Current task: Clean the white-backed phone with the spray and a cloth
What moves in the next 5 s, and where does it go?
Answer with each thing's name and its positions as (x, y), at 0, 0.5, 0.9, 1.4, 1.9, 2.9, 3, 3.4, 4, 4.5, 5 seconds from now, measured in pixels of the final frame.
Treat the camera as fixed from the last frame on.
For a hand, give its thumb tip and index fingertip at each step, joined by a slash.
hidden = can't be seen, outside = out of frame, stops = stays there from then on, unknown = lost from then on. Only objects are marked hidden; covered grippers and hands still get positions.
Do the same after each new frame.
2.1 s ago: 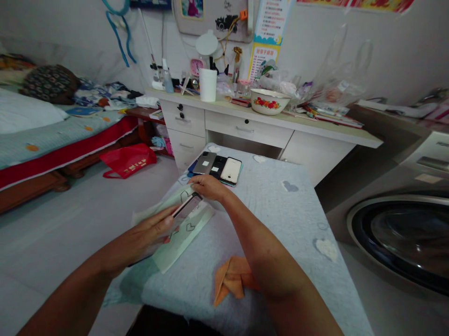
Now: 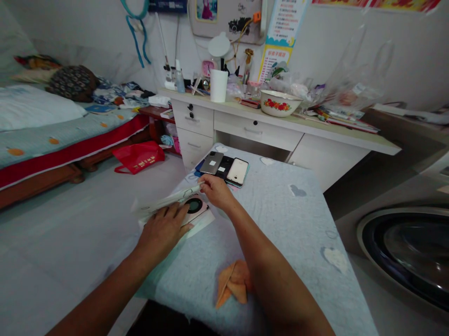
folded white paper towel: (174, 207) (174, 221) (177, 227) (177, 229) (170, 224) stops
orange cleaning cloth: (234, 283) (234, 283) (234, 283) (234, 283) (234, 283) (234, 283) (234, 283) (239, 272) (253, 206) stops
left hand: (189, 223)/(188, 207) (160, 240)/(143, 233) (164, 218)/(168, 210) (166, 235)/(164, 222) (212, 197)/(219, 193) (234, 181)/(227, 174) (235, 180)/(228, 174) (238, 181)/(230, 173) (242, 184)/(233, 174) (240, 185)/(232, 171) (237, 188)/(231, 171)
right hand: (202, 187)/(197, 188) (213, 208)/(204, 209) (208, 225)/(206, 225) (204, 223)/(200, 211) (225, 223)/(219, 209) (252, 225)/(251, 228) (244, 243)/(246, 239) (239, 270)/(240, 267) (258, 220)/(255, 215) (263, 218)/(259, 209) (261, 215)/(258, 214)

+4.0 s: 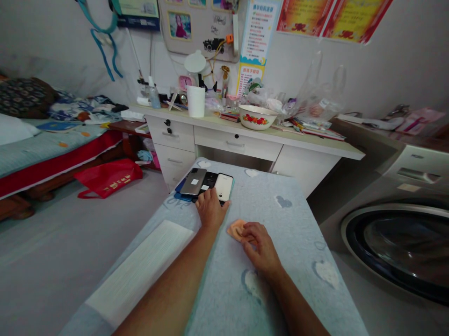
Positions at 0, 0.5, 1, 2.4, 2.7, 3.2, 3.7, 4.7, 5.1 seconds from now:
white-backed phone: (223, 187) (223, 189) (221, 191) (236, 223) (234, 225) (236, 228) (237, 223) (237, 223) (237, 227)
orange cleaning cloth: (239, 231) (242, 230) (242, 229) (254, 225) (253, 224) (246, 229) (245, 243) (249, 251) (252, 236)
left hand: (227, 202)/(217, 192) (225, 203)/(216, 189) (222, 206)/(215, 189) (234, 246)/(229, 225) (235, 246)/(226, 226) (240, 248)/(231, 224) (238, 239)/(242, 236) (240, 245)/(245, 240) (233, 239)/(235, 227)
right hand: (246, 243)/(243, 237) (252, 238)/(247, 228) (249, 235)/(246, 234) (254, 228)/(249, 220) (255, 228)/(249, 221) (252, 229)/(247, 224) (245, 235)/(246, 230) (248, 238)/(246, 240) (252, 231)/(249, 228)

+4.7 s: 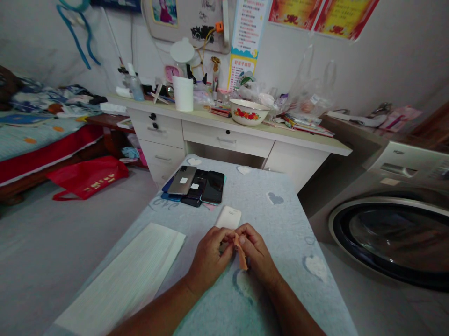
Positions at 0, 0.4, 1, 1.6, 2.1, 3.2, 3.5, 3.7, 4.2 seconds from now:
white-backed phone: (227, 223) (228, 228) (227, 228) (226, 228) (227, 228) (226, 229) (228, 231) (228, 234) (229, 235)
orange cleaning cloth: (240, 251) (244, 235) (235, 229) (236, 220) (236, 220) (234, 223) (235, 222) (236, 220) (238, 217)
left hand: (231, 246)/(236, 240) (224, 240)/(226, 228) (230, 254)/(219, 228) (230, 254)/(219, 229) (230, 254)/(219, 229) (229, 255)/(220, 230) (229, 254)/(220, 234) (230, 257)/(220, 238) (232, 260)/(222, 239)
right hand: (239, 239)/(237, 241) (243, 231)/(240, 228) (237, 234)/(229, 228) (240, 222)/(235, 217) (238, 222)/(233, 219) (236, 225)/(231, 226) (229, 243)/(227, 247) (232, 241)/(229, 242) (240, 218)/(233, 216)

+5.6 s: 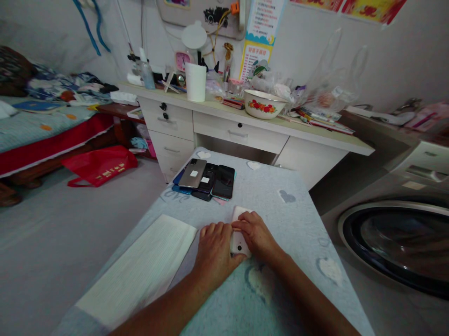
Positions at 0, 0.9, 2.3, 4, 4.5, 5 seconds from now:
small clear spray bottle: (147, 73) (147, 73) (147, 73) (147, 73) (150, 76) (160, 113)
left hand: (243, 256)/(233, 237) (241, 253)/(232, 220) (245, 256)/(242, 232) (147, 87)/(146, 80) unknown
right hand: (237, 228)/(229, 227) (236, 237)/(229, 236) (244, 228)/(237, 224) unknown

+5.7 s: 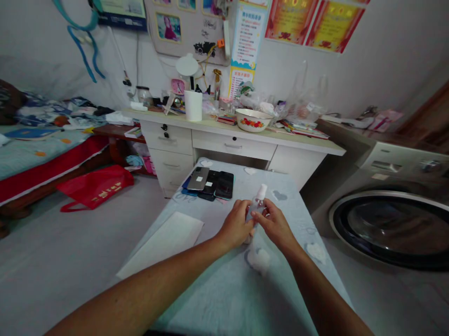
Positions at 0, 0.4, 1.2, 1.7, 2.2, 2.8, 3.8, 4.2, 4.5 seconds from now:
orange cleaning cloth: (253, 231) (251, 219) (254, 223) (262, 216) (254, 221) (252, 228) (256, 220) (262, 221) (265, 221)
small clear spray bottle: (257, 205) (277, 214) (271, 217) (258, 229) (239, 222) (232, 220) (231, 230) (242, 223) (245, 225)
small clear bottle cap: (264, 189) (286, 204) (277, 203) (256, 207) (242, 197) (240, 198) (245, 204) (255, 210) (259, 215)
left hand: (254, 218)/(255, 207) (249, 223)/(250, 205) (258, 237)/(254, 217) (261, 227)/(255, 210) (239, 208)/(234, 193) (236, 206)/(235, 194) (243, 213)/(242, 203) (252, 226)/(248, 211) (254, 230)/(252, 215)
right hand: (253, 213)/(253, 207) (274, 221)/(274, 210) (265, 225)/(266, 214) (255, 238)/(257, 221) (258, 229)/(256, 215) (251, 233)/(246, 224) (254, 218)/(250, 217) stops

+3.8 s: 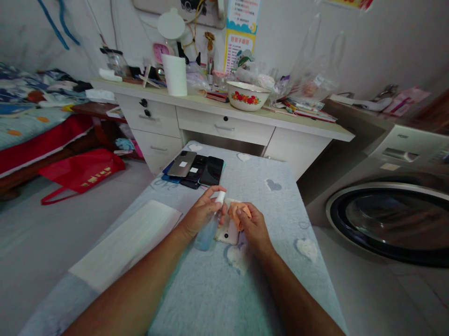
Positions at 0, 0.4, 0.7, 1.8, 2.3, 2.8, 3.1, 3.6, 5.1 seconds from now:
orange cleaning cloth: (240, 214) (245, 215) (248, 216) (247, 185) (236, 173) (242, 193) (247, 212) (241, 212) (239, 212)
small clear spray bottle: (210, 224) (223, 216) (226, 219) (223, 214) (214, 212) (214, 221) (214, 218) (219, 209) (219, 214)
small clear bottle cap: (222, 195) (232, 204) (236, 211) (241, 186) (237, 180) (233, 174) stops
left hand: (223, 205)/(225, 193) (234, 220)/(230, 202) (236, 226)/(234, 208) (229, 217)/(231, 203) (223, 205)/(225, 188) (224, 210)/(223, 198) (225, 206)/(227, 191) (228, 210)/(230, 192) (224, 218)/(232, 207)
right hand: (237, 210)/(235, 210) (239, 213)/(235, 205) (235, 215)/(234, 209) (240, 185)/(240, 185) (234, 177)/(234, 175) unknown

